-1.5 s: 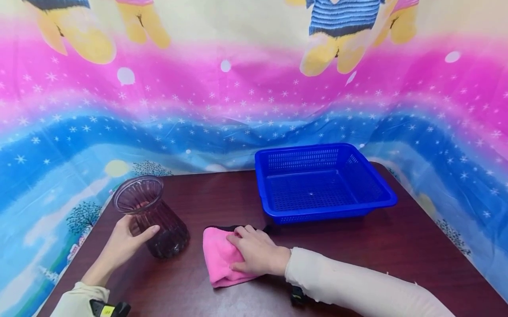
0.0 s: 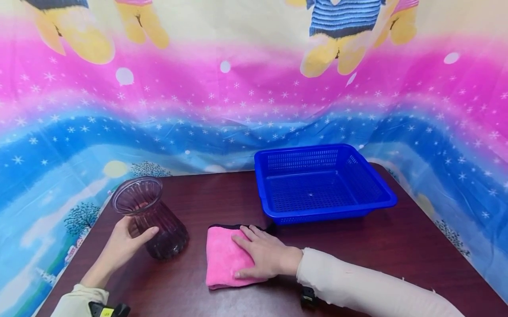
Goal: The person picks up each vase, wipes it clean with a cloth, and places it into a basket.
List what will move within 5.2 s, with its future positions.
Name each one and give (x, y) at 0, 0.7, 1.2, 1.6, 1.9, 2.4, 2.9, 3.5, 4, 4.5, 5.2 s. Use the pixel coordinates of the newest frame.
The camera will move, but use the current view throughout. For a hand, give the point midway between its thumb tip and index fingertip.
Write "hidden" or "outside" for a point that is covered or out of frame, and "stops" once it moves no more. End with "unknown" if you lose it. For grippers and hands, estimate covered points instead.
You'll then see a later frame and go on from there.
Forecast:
purple ribbed glass vase: (153, 221) (154, 221) (154, 221) (154, 221) (155, 221) (154, 221) (154, 220) (155, 220) (154, 213) (161, 200) (187, 184)
left hand: (155, 219) (155, 220) (155, 219) (155, 219) (155, 219) (155, 219) (160, 217) (162, 219) (161, 212) (168, 201) (194, 186)
right hand: (235, 256) (250, 242) (284, 221) (316, 204) (335, 196) (357, 197) (360, 205) stops

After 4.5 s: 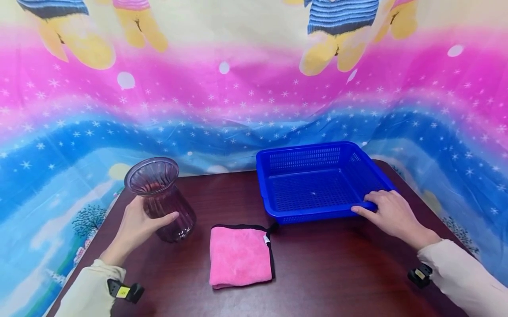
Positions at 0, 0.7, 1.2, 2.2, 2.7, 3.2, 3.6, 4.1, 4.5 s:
purple ribbed glass vase: (164, 202) (188, 185) (212, 173) (264, 157) (288, 158) (306, 163) (319, 170) (322, 181) (321, 182)
left hand: (170, 202) (195, 187) (219, 173) (270, 157) (293, 158) (309, 164) (320, 173) (323, 184) (324, 183)

